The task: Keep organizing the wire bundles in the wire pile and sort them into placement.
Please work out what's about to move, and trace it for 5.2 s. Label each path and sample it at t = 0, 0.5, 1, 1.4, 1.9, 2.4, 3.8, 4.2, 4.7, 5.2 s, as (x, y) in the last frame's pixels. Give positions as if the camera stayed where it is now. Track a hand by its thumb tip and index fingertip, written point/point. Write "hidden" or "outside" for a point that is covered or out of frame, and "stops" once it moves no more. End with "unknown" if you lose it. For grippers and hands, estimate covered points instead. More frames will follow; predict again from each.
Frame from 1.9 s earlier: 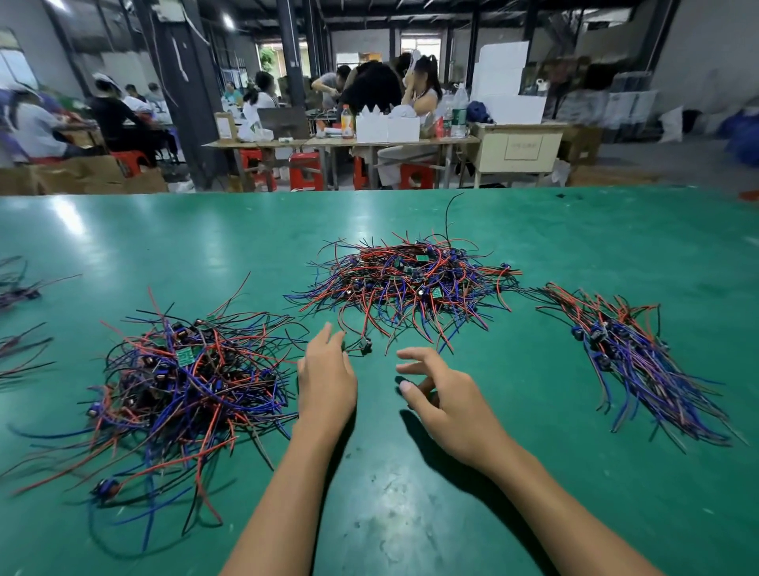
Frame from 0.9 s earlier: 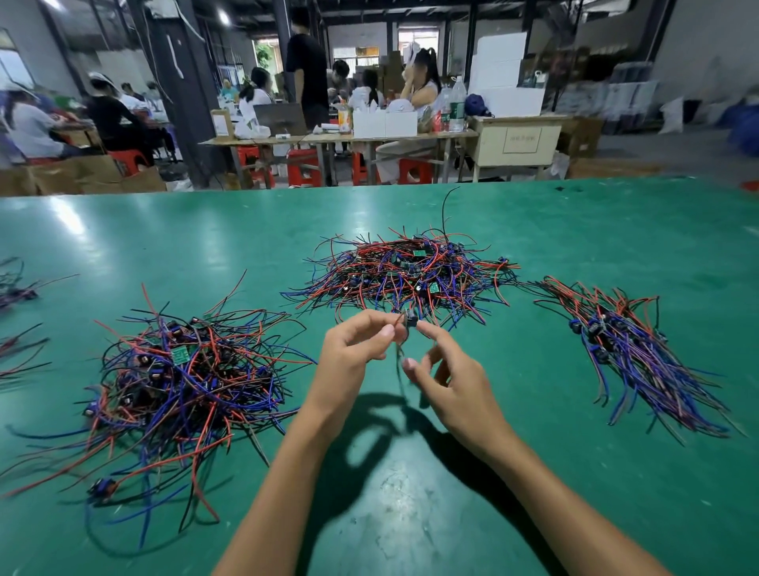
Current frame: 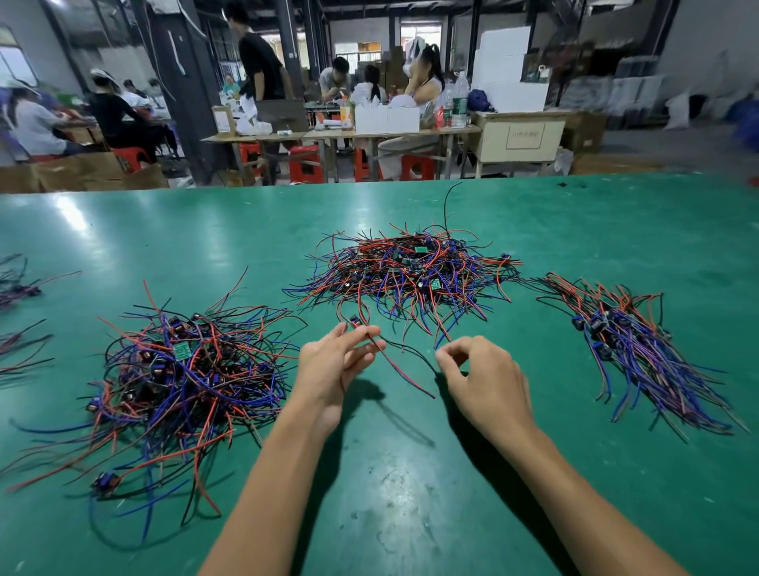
small circuit module with colored wires: (359, 324) (375, 340) hidden hidden hidden hidden hidden hidden hidden hidden
small circuit module with colored wires: hidden hidden hidden hidden hidden (396, 330) (311, 217) (216, 306) hidden hidden
left hand: (368, 329)/(362, 324) (396, 334)/(365, 333) (213, 313)/(173, 291) (350, 299)/(337, 311) (358, 302)/(347, 313) (399, 310)/(402, 340) (304, 270)/(313, 271) (237, 301)/(210, 284) (223, 256)/(251, 243) (394, 329)/(405, 336)
right hand: (436, 349)/(442, 357) (413, 361)/(418, 374) (401, 372)/(396, 376) (402, 377)/(394, 381) (403, 375)/(395, 378) (429, 340)/(409, 347) (438, 344)/(428, 339) (409, 320)/(419, 298) (432, 306)/(432, 318) (390, 374)/(395, 373)

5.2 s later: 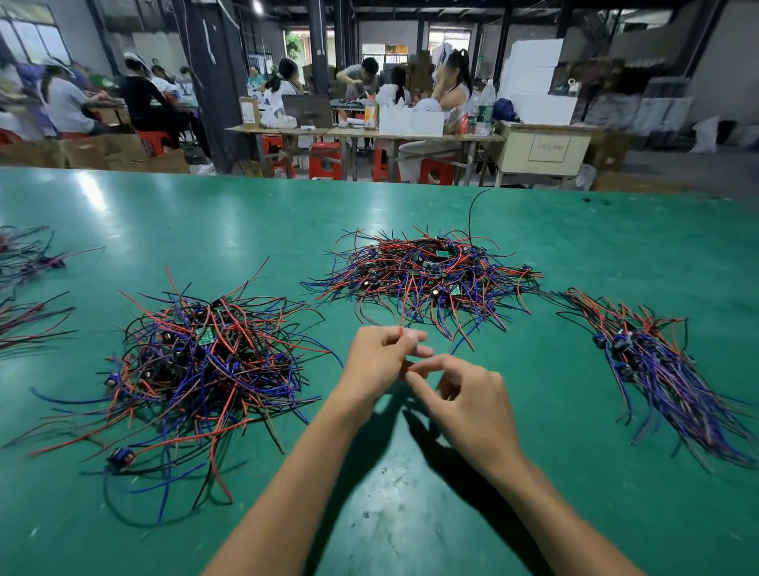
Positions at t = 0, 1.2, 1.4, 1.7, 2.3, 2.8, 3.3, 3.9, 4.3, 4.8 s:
small circuit module with colored wires: (407, 360) (411, 344) (417, 339) (411, 322) hidden hidden hidden hidden hidden hidden
small circuit module with colored wires: hidden hidden hidden hidden hidden hidden (431, 329) (400, 327) (438, 340) (221, 271)
left hand: (415, 331)/(425, 340) (412, 340)/(395, 341) (414, 340)/(387, 327) (401, 329)/(377, 313) (240, 318)/(171, 305) (360, 309)/(364, 303) (411, 322)/(422, 336) (400, 330)/(409, 336) (437, 346)/(444, 330) (235, 272)/(222, 259)
right hand: (408, 376)/(413, 376) (385, 388)/(397, 385) (383, 382)/(395, 383) (428, 349)/(411, 375) (416, 364)/(409, 388) (458, 330)/(464, 334) (425, 359)/(430, 360) (386, 391)/(393, 399) (441, 341)/(437, 328) (444, 361)/(444, 346)

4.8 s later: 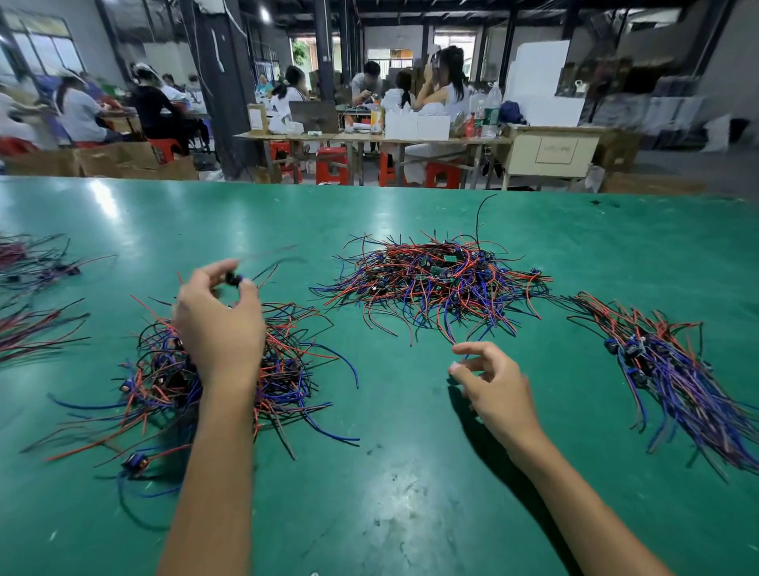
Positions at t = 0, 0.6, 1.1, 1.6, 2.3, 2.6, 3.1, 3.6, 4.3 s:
small circuit module with colored wires: hidden hidden (436, 322) (432, 355) (460, 362) (468, 363) (461, 347) (464, 352) (450, 385)
left hand: (246, 279)/(233, 267) (378, 307)/(386, 299) (409, 334)/(420, 343) (438, 367)/(436, 371) (458, 384)/(453, 366) (457, 382)/(460, 372) (436, 350)/(452, 343) (454, 360)/(457, 340) (464, 369)/(476, 378)
right hand: (453, 367)/(453, 352) (432, 302)/(434, 321) (436, 359)/(439, 371) (395, 424)/(407, 430) (470, 341)/(460, 345) (475, 340)/(474, 350) (488, 329)/(479, 341) (478, 340)/(469, 338) (466, 353)/(451, 353)

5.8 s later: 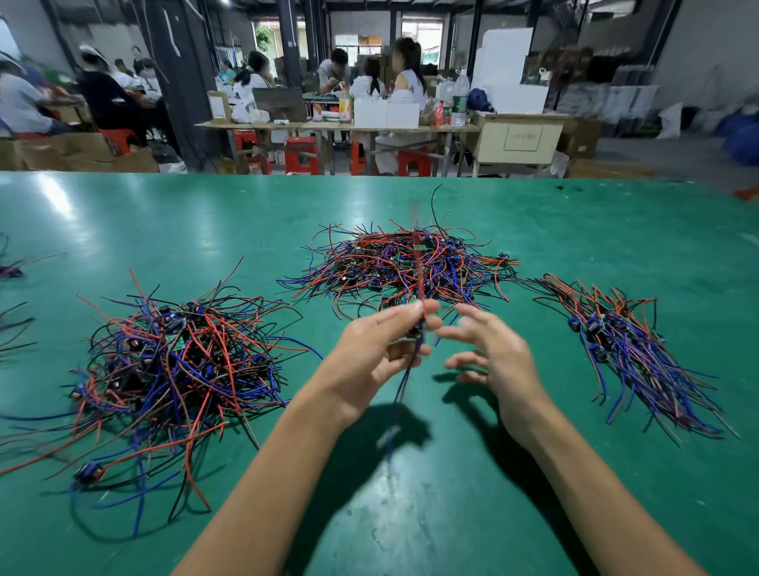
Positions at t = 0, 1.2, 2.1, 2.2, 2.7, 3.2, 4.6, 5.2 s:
small circuit module with colored wires: (417, 329) (476, 315) (446, 362) (446, 361) (437, 367) (447, 393) (479, 325) (468, 319)
left hand: (425, 308)/(443, 311) (446, 315)/(452, 328) (446, 352)/(458, 353) (445, 351)/(457, 356) (442, 350)/(460, 369) (457, 378)/(478, 398) (389, 317)/(392, 333) (375, 305)/(381, 329)
right hand: (461, 320)/(452, 308) (488, 296)/(474, 299) (448, 331)/(436, 338) (448, 325)/(433, 332) (448, 334)/(427, 339) (509, 331)/(503, 324) (512, 314)/(498, 311) (509, 302)/(494, 312)

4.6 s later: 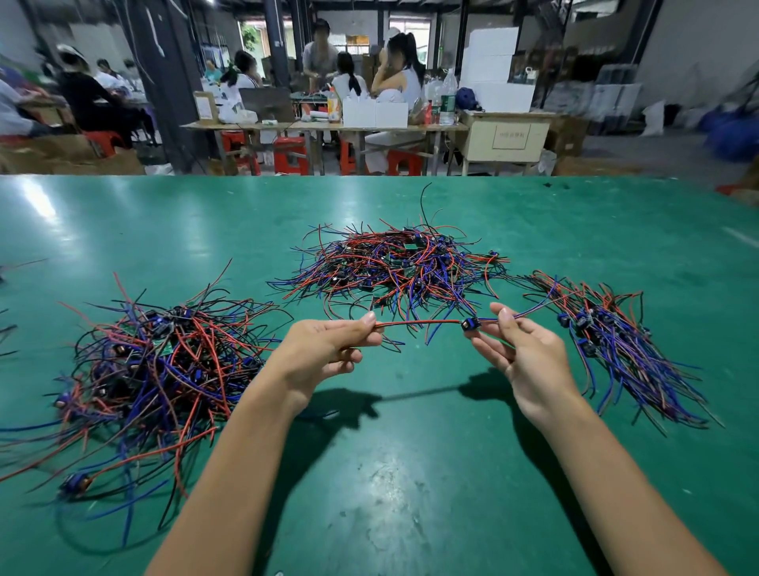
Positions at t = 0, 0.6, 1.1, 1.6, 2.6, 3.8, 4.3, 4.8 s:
small circuit module with colored wires: hidden hidden hidden hidden (435, 316) (435, 332) (237, 299) hidden
left hand: (379, 316)/(383, 332) (366, 305)/(372, 329) (369, 309)/(370, 325) (350, 304)/(362, 308) (377, 327)/(391, 336) (417, 344)/(432, 359) (245, 293)/(224, 260) (268, 257)/(296, 252)
right hand: (502, 312)/(488, 308) (499, 299)/(484, 309) (491, 313)/(479, 307) (582, 297)/(579, 302) (428, 333)/(439, 340) (452, 313)/(436, 314) (435, 340)/(421, 334) (384, 341)/(394, 328)

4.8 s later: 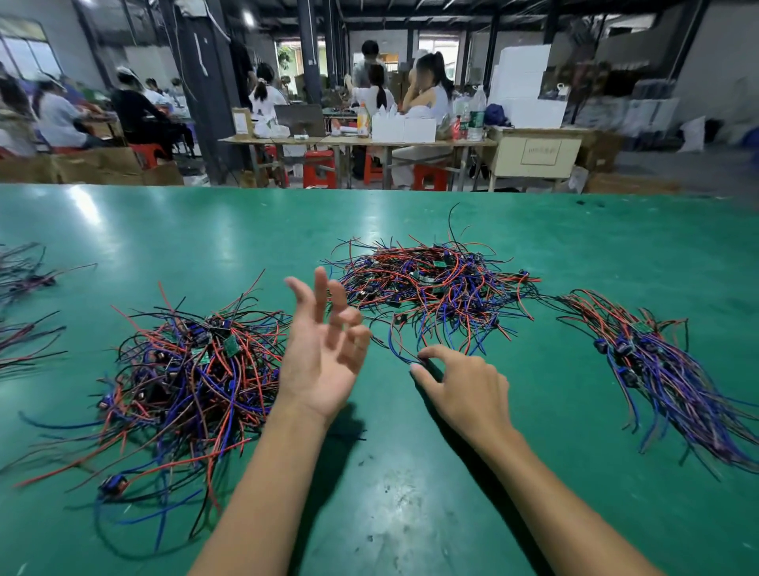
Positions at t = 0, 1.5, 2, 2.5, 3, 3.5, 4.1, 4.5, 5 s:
small circuit module with colored wires: hidden (445, 356) (453, 358) (467, 356) (487, 352) (486, 342) hidden hidden hidden
left hand: (306, 274)/(333, 269) (427, 365)/(438, 358) (435, 374)/(446, 365) (422, 370)/(427, 365) (404, 367)/(418, 364) (401, 352)/(413, 356) (227, 287)/(234, 289) (299, 287)/(312, 288) (344, 334)/(356, 339)
right hand: (413, 359)/(423, 347) (472, 346)/(469, 342) (479, 344)/(477, 337) (474, 351)/(491, 338) (492, 348)/(513, 341) (495, 340)/(508, 332) (442, 384)/(448, 355) (373, 331)/(377, 326) (385, 333)/(385, 336)

